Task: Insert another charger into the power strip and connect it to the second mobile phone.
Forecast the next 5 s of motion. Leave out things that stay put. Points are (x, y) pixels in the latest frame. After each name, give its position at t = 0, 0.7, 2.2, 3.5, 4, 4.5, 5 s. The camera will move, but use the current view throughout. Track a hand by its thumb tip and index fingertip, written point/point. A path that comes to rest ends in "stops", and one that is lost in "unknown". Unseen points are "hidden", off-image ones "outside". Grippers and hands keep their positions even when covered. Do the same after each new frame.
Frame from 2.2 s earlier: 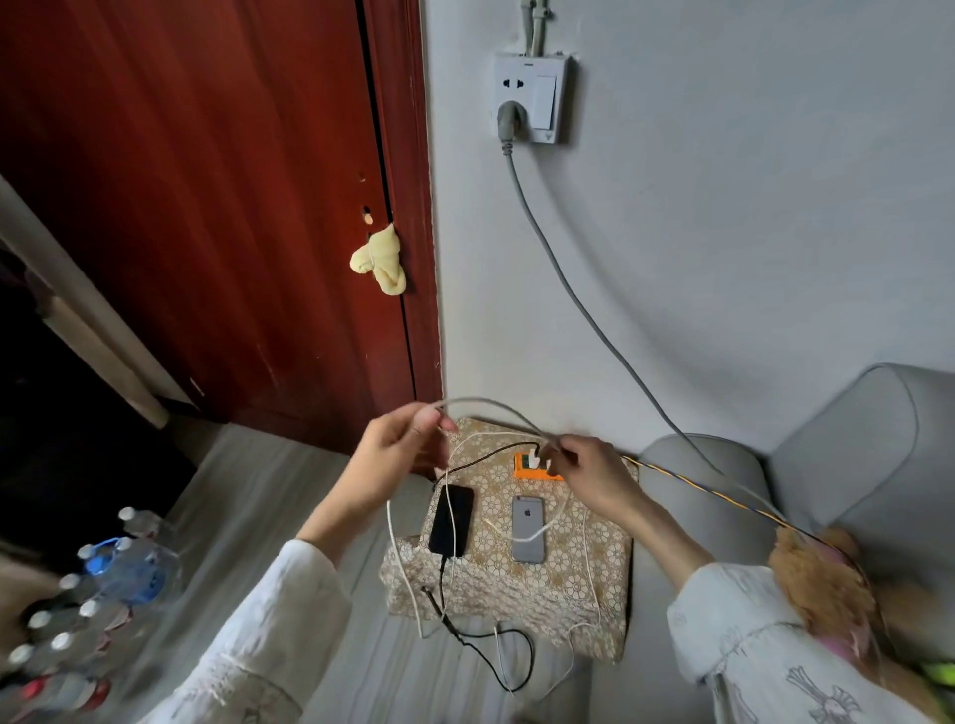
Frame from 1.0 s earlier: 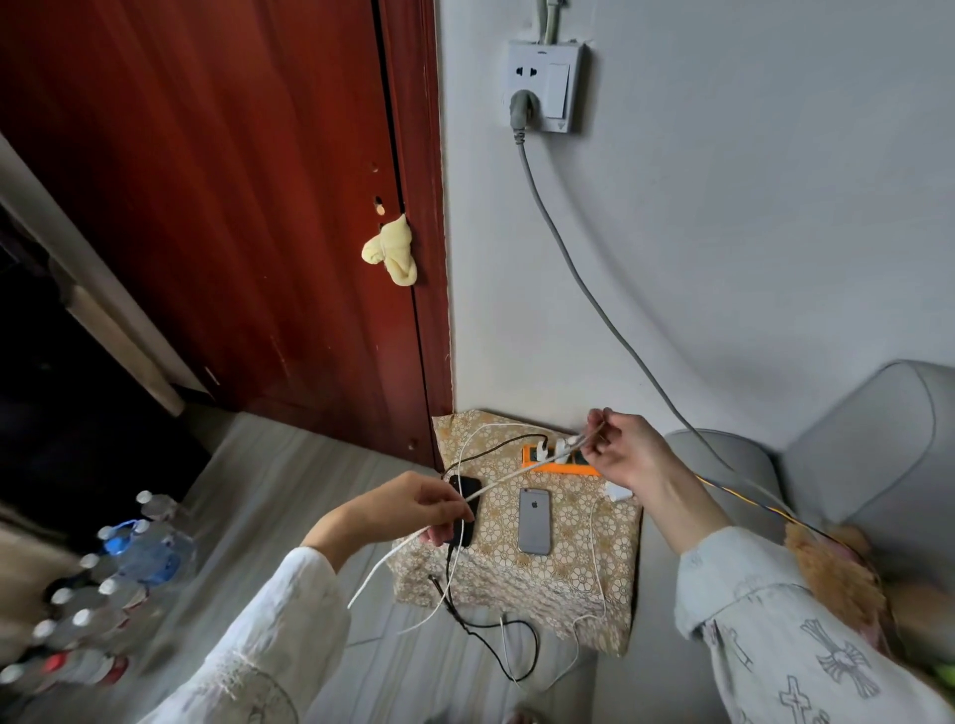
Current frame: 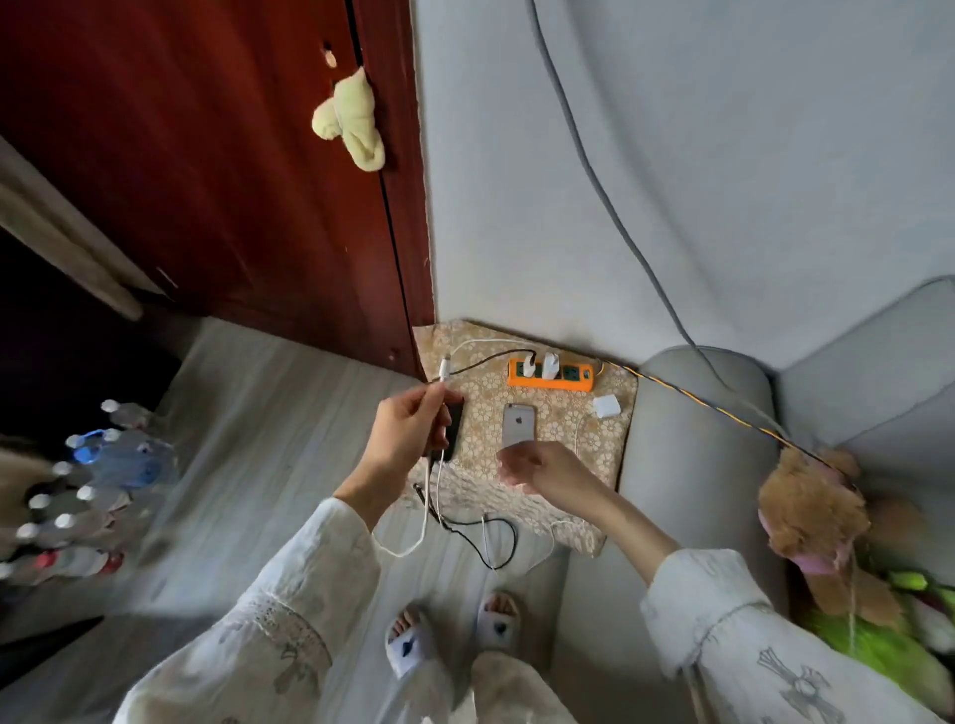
white charging cable: (410, 551) (443, 457) (448, 450) (433, 529) (417, 494) (449, 466) (399, 409)
silver iPhone: (518, 428) (517, 433) (499, 445) (519, 454) (510, 445) (520, 441) (489, 425)
left hand: (442, 386)/(462, 400) (452, 487)/(462, 491) (474, 469)/(475, 477) (402, 546)/(398, 570) (406, 489)/(408, 491) (446, 484)/(444, 491) (384, 422)/(381, 414)
right hand: (501, 458)/(493, 459) (506, 430)/(534, 430) (483, 439)/(493, 445) (500, 456)/(516, 464) (490, 455)/(519, 445) (501, 452)/(537, 432) (470, 433)/(511, 419)

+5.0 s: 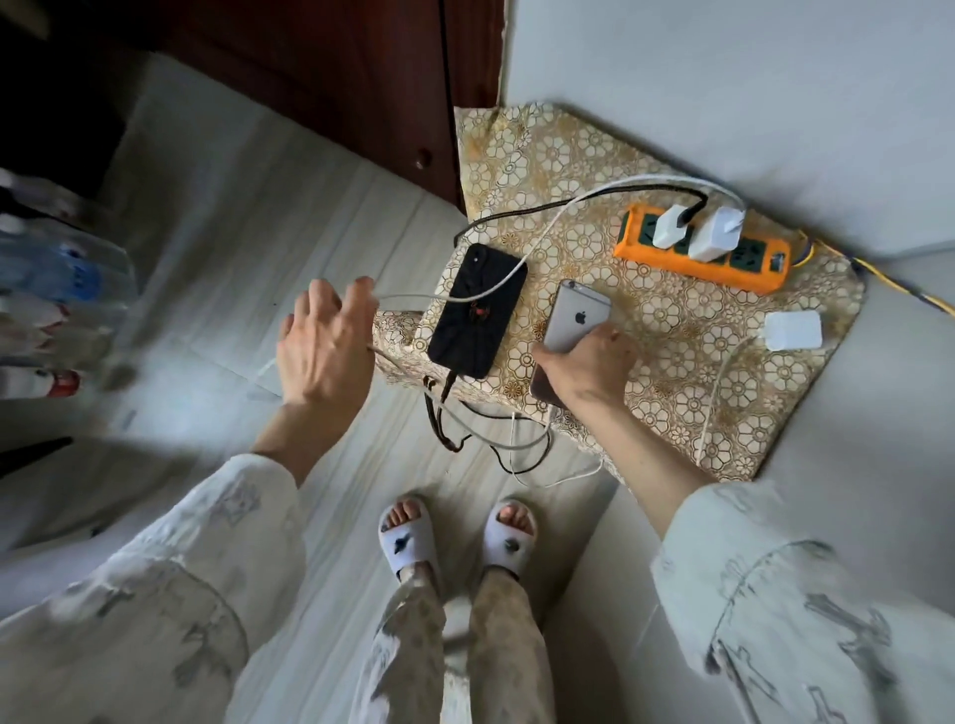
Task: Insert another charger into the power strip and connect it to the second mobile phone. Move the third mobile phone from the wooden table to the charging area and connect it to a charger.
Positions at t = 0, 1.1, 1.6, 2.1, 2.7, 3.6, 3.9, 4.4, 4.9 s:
white charging cable: (385, 297) (404, 318) (370, 351) (22, 594) hidden hidden hidden hidden hidden
silver iPhone: (570, 337) (543, 331) (532, 337) (529, 344) stops
left hand: (366, 304)/(364, 284) (394, 376)/(424, 314) (390, 398)/(400, 352) outside unknown
right hand: (529, 340)/(607, 325) (510, 355)/(556, 316) (496, 388)/(533, 346) outside unknown

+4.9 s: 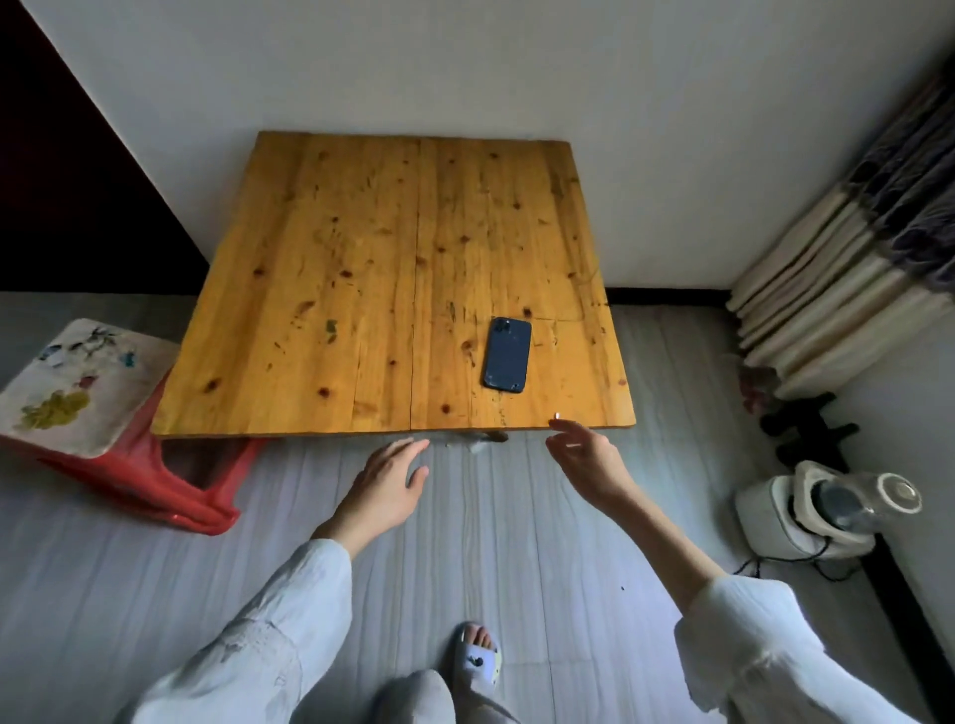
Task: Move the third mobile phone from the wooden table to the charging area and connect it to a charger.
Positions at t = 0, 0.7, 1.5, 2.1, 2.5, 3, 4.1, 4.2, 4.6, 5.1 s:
blue iPhone: (507, 354) (507, 347) (507, 390) (587, 474) outside hidden hidden hidden hidden hidden
left hand: (423, 462)/(425, 433) (421, 408)/(413, 370) (420, 409)/(413, 369) (487, 427)/(490, 418) outside unknown
right hand: (548, 437)/(547, 421) (483, 374)/(499, 351) (484, 383)/(523, 391) (602, 477)/(601, 473) outside unknown

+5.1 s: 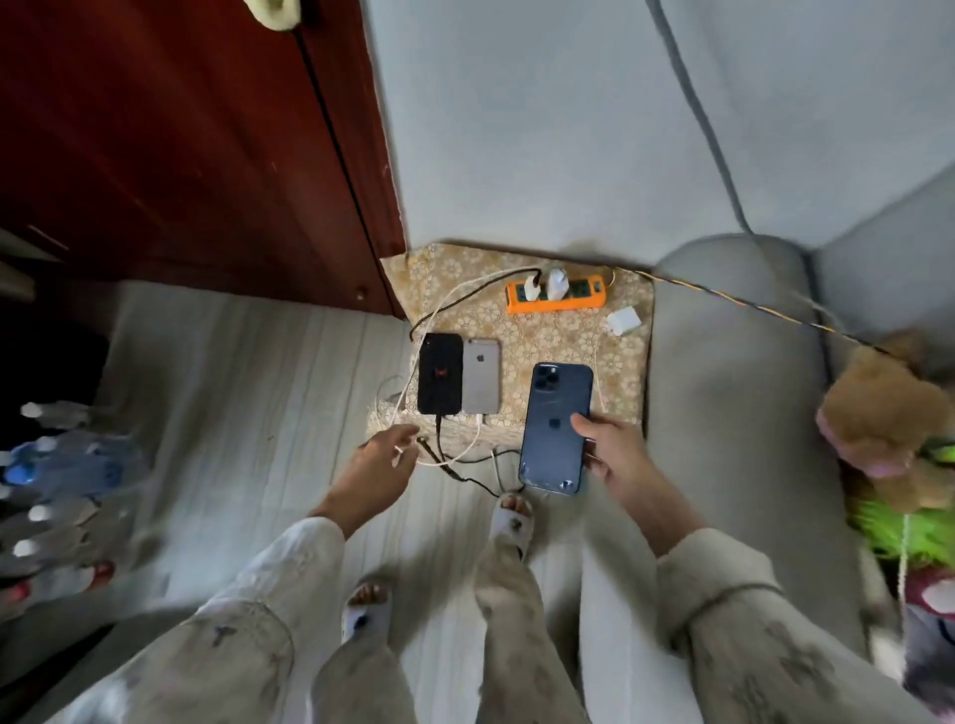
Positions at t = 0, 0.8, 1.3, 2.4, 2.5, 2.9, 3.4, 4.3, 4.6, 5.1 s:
blue iPhone: (557, 427) (520, 378) stops
white charger adapter: (622, 321) (622, 321) (621, 318) (592, 282) (591, 283) (581, 285) stops
white charging cable: (597, 395) (597, 395) (597, 395) (619, 373) (618, 373) (618, 375) (621, 373) (619, 382) (611, 409) (594, 400)
left hand: (417, 448)/(420, 429) (485, 402)/(475, 354) (483, 401)/(473, 349) (482, 406)/(474, 345) (481, 406)/(473, 345) (481, 406)/(473, 348) (480, 406)/(473, 347) (480, 401)/(474, 347) (481, 404)/(475, 349) (506, 434)/(516, 392)
right hand: (567, 420)/(570, 411) (532, 372)/(533, 382) (606, 311)/(634, 317) (591, 276)/(601, 286) (588, 278)/(605, 284) (573, 277)/(588, 284) (572, 285)/(584, 288) (578, 306)/(595, 315) (594, 415)/(594, 422) (593, 392)/(582, 394)

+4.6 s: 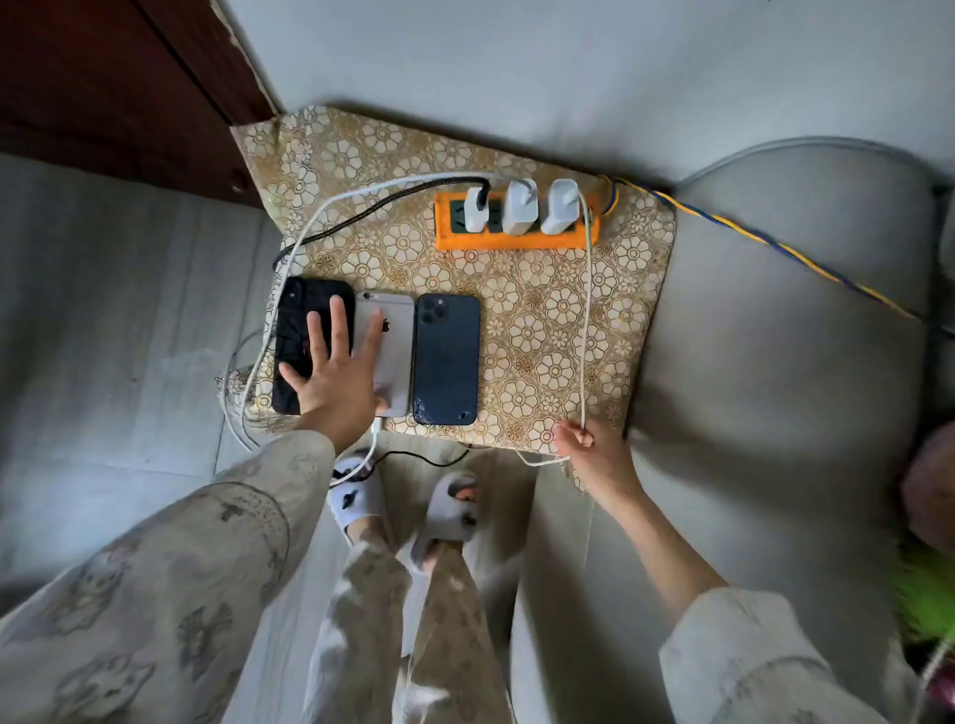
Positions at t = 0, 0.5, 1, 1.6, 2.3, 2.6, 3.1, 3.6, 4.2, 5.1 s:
blue iPhone: (446, 358) (446, 358) (446, 358) (446, 358) (446, 358) (446, 358) (446, 358) (461, 360) (477, 358) (411, 362)
white charging cable: (582, 425) (553, 452) (378, 492) (484, 514) (474, 582) (455, 504) (494, 442) (498, 420) (508, 420) (499, 494)
left hand: (382, 395)/(375, 306) (407, 467)/(430, 396) (348, 431)/(388, 455) (421, 588)/(438, 527) (390, 538)/(421, 517) (413, 584)/(437, 585) (403, 421)/(418, 398) (446, 399)/(423, 369) (464, 372)/(445, 360) (410, 383)/(420, 378)
right hand: (555, 427)/(555, 433) (556, 421)/(535, 427) (446, 505)/(420, 475) (524, 464)/(503, 466) (506, 502)/(484, 534) (482, 413)/(461, 437) (503, 386)/(486, 387) (507, 381)/(491, 382) (525, 381)/(509, 385) (473, 407)/(459, 415)

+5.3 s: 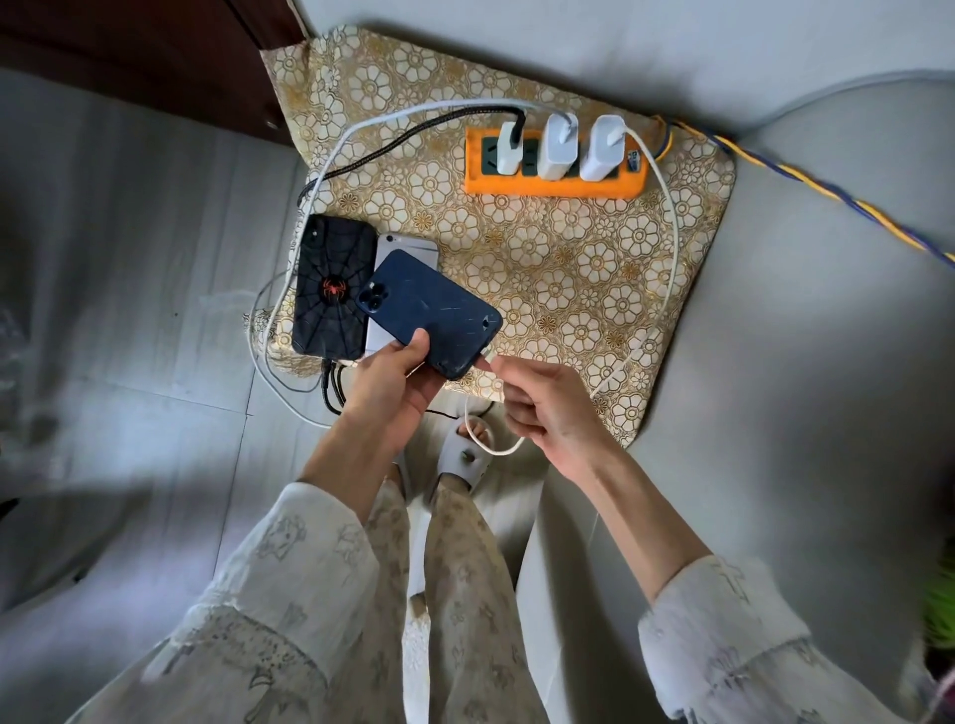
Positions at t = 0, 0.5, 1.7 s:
blue iPhone: (430, 313) (421, 313) (464, 310)
white charging cable: (504, 452) (508, 462) (624, 360)
left hand: (428, 333)/(440, 328) (427, 339)/(434, 331) (368, 369)/(372, 304)
right hand: (489, 366)/(475, 375) (486, 368)/(471, 387) (484, 326)/(472, 322)

